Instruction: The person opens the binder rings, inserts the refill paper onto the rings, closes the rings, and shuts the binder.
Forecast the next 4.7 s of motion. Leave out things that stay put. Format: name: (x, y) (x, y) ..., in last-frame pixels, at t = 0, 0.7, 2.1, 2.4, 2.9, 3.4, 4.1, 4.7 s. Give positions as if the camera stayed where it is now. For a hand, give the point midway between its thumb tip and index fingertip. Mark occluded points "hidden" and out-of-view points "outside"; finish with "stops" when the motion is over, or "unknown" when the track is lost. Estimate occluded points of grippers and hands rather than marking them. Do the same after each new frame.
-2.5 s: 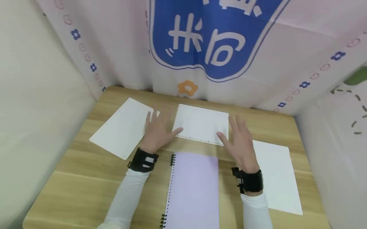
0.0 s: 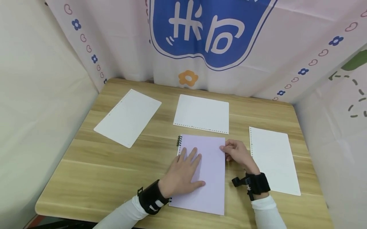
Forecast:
purple ring binder: (200, 173) (199, 172) (183, 169) (188, 168) stops
left hand: (198, 167) (208, 160) (152, 152) (143, 154) (140, 158) (139, 160) (177, 142) (188, 137)
right hand: (217, 149) (213, 141) (206, 161) (212, 161) (214, 161) (215, 161) (198, 143) (191, 136)

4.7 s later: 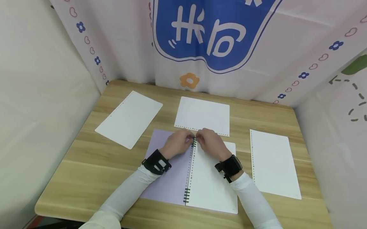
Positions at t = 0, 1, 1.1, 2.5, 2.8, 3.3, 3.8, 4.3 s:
left hand: (189, 139) (188, 142) (188, 142) (188, 146) stops
right hand: (192, 138) (191, 137) (192, 138) (190, 147) (190, 149) (190, 146) stops

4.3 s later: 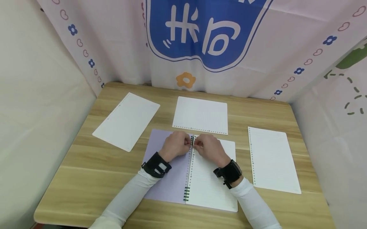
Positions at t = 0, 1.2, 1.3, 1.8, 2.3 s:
left hand: (184, 146) (183, 149) (182, 153) (182, 181) (181, 189)
right hand: (189, 146) (192, 148) (191, 151) (183, 183) (185, 190)

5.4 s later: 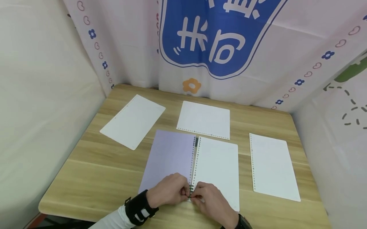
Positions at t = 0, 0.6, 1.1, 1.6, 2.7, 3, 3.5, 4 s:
left hand: (182, 198) (180, 198) (178, 200) (178, 201) (178, 199) (184, 188) (225, 173) (248, 185)
right hand: (186, 199) (184, 200) (184, 201) (184, 202) (186, 200) (193, 191) (237, 167) unknown

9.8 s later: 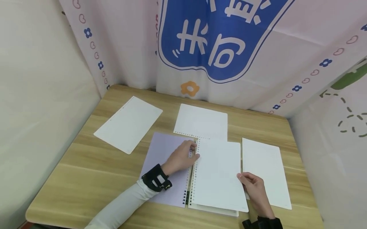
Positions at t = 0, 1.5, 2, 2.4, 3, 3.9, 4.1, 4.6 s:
left hand: (193, 150) (193, 166) (193, 175) (192, 182) (194, 180) (240, 181) stops
right hand: (232, 174) (230, 175) (230, 174) (231, 176) (239, 175) (277, 175) (276, 175) (280, 177)

